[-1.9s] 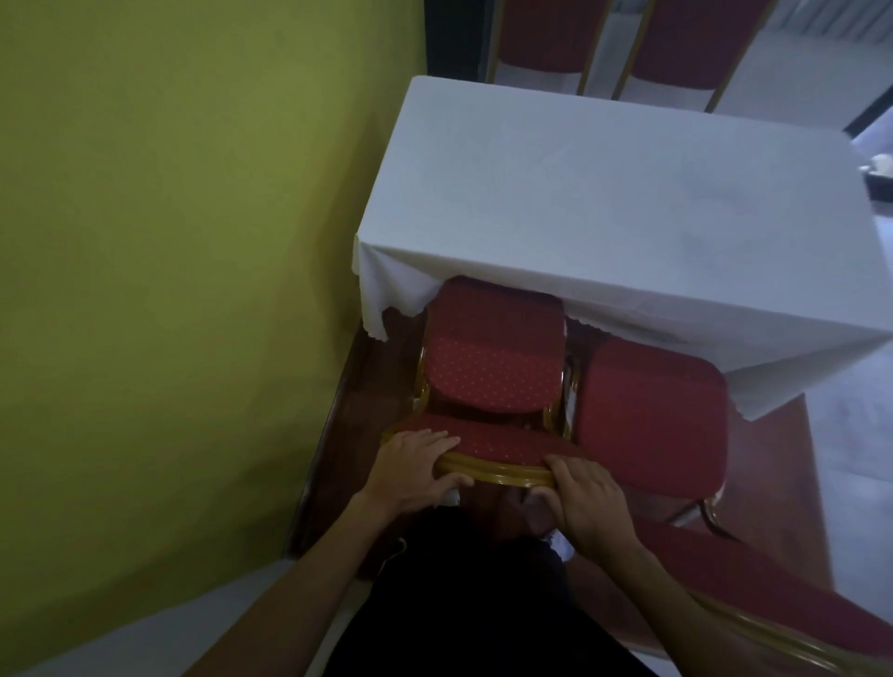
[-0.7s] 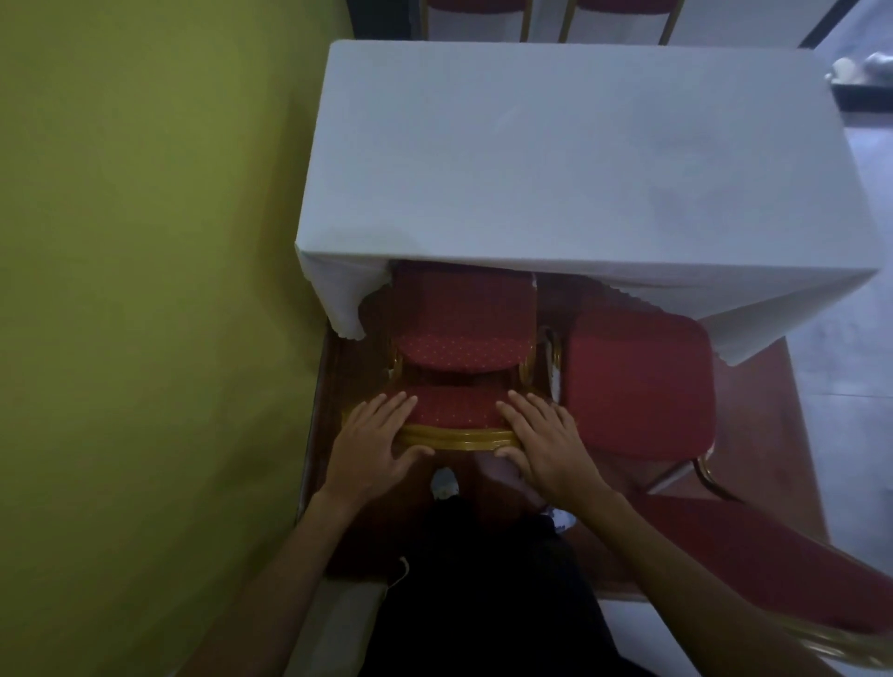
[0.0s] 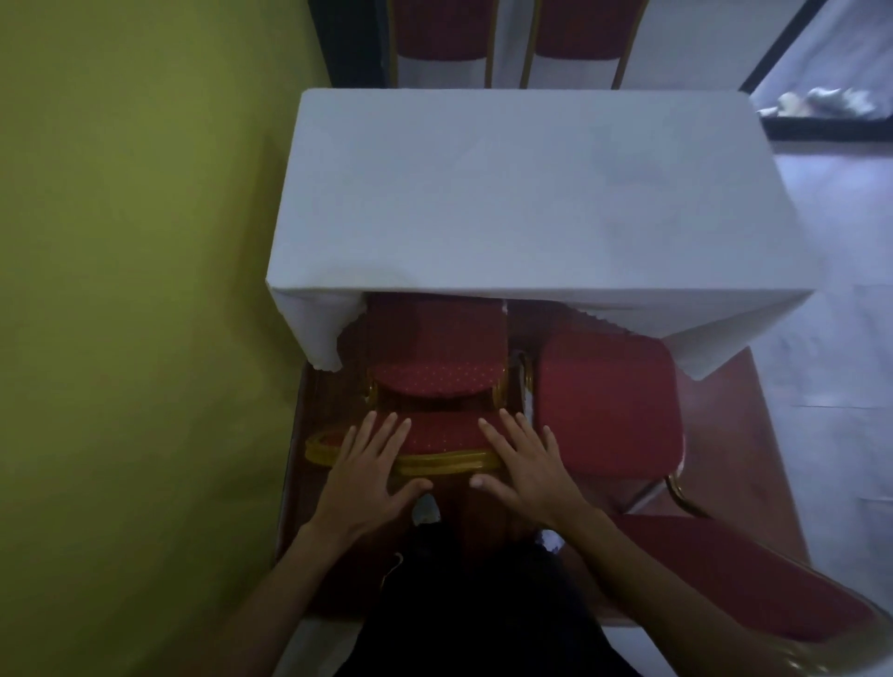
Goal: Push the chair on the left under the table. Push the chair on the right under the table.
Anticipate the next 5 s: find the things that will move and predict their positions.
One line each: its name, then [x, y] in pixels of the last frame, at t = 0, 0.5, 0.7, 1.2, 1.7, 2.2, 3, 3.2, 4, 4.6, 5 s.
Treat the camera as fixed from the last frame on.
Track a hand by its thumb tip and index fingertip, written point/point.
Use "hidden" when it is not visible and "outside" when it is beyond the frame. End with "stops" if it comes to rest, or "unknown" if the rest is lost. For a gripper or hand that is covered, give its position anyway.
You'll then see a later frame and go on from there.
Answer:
red padded chair with gold frame: [631, 472] [631, 472] [631, 472] [628, 480] [621, 463] [606, 413] [604, 393] [606, 395] [608, 395] [607, 394] [604, 383]
left hand: [429, 477]/[408, 419] [651, 544]/[618, 486] [719, 598]/[681, 537] [764, 669]/[721, 577] [756, 623]/[709, 537] [723, 519]/[690, 455] [726, 460]/[683, 401] [729, 460]/[685, 407] [758, 474]/[712, 412] [790, 475]/[736, 419] [799, 476]/[742, 418]
right hand: [474, 477]/[484, 419] [724, 547]/[715, 486] [814, 592]/[791, 528] [854, 662]/[825, 594] [843, 624]/[818, 561] [813, 518]/[788, 478] [805, 462]/[783, 429] [811, 463]/[782, 436] [821, 469]/[792, 432] [822, 472]/[792, 425] [827, 471]/[801, 422]

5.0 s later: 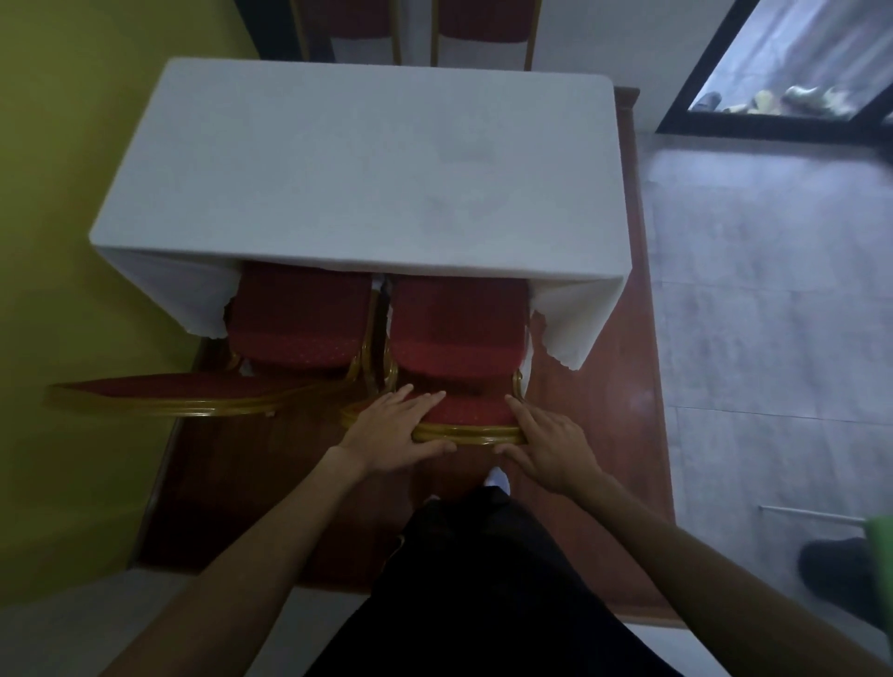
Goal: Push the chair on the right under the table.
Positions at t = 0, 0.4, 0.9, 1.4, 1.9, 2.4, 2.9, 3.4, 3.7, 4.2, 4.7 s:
red padded chair with gold frame: [455, 366] [457, 370] [468, 332] stops
left hand: [453, 442]/[441, 388] [455, 443]/[439, 392] [485, 399]/[463, 363] [699, 312]/[644, 288] [711, 191]/[653, 178] [711, 77]/[662, 76] [692, 10]/[648, 14] outside outside outside outside
right hand: [494, 441]/[510, 397] [498, 442]/[513, 407] [577, 396]/[569, 369] [724, 292]/[718, 278] [753, 173]/[743, 164] [752, 61]/[744, 68] outside outside outside outside outside

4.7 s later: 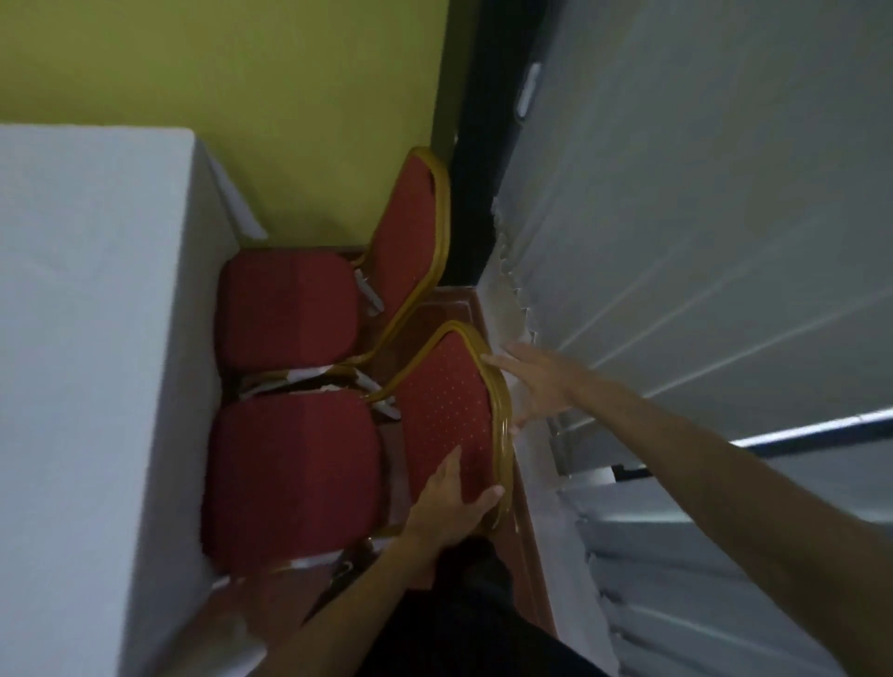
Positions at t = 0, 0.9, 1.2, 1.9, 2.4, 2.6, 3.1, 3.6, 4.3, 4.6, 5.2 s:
red padded chair with gold frame: [366, 468] [382, 456] [374, 460] [328, 463] [322, 458] [325, 453] [313, 452] stops
left hand: [502, 486]/[456, 443] [517, 460]/[463, 459] [503, 460]/[454, 462] [436, 464]/[394, 466] [425, 461]/[380, 469] [429, 445]/[384, 468] [412, 433]/[372, 463] [409, 436]/[377, 459] [411, 438]/[379, 460] [411, 441]/[378, 463] [408, 435]/[385, 464]
right hand: [507, 432]/[484, 351] [513, 405]/[462, 387] [502, 405]/[453, 384] [438, 404]/[397, 382] [425, 399]/[380, 387] [416, 372]/[386, 372] [399, 372]/[374, 376] stops

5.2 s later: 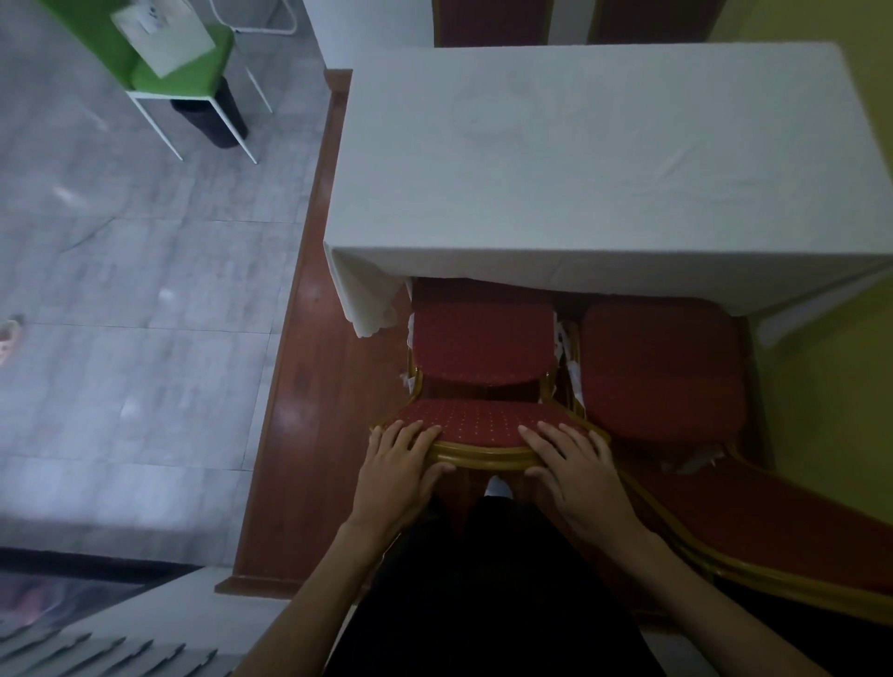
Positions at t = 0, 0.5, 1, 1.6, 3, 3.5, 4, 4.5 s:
red padded chair with gold frame: [689, 441] [689, 441] [689, 441] [680, 438] [662, 382] [667, 378] [671, 382] [672, 384]
left hand: [451, 457]/[434, 432] [471, 464]/[445, 411] [618, 489]/[615, 421] [803, 593]/[803, 519] [796, 468]/[760, 429] [789, 453]/[758, 420] [798, 463]/[749, 430] [806, 464]/[756, 434]
right hand: [535, 460]/[526, 428] [538, 465]/[541, 416] [693, 506]/[720, 456] outside [892, 469]/[884, 450] outside/[890, 435] outside outside

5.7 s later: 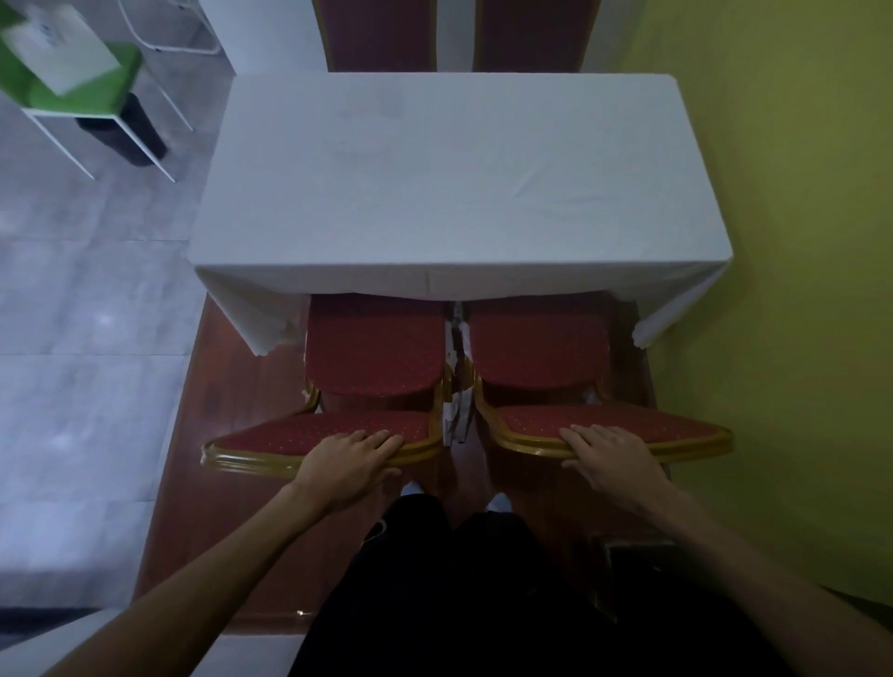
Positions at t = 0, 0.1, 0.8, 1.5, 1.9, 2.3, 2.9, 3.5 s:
left hand: [397, 468]/[395, 440] [397, 465]/[395, 439] [394, 452]/[388, 427] [395, 448]/[392, 425] [391, 449]/[386, 427] stops
right hand: [568, 461]/[574, 439] [568, 462]/[574, 440] [566, 474]/[564, 439] [555, 463]/[561, 432] stops

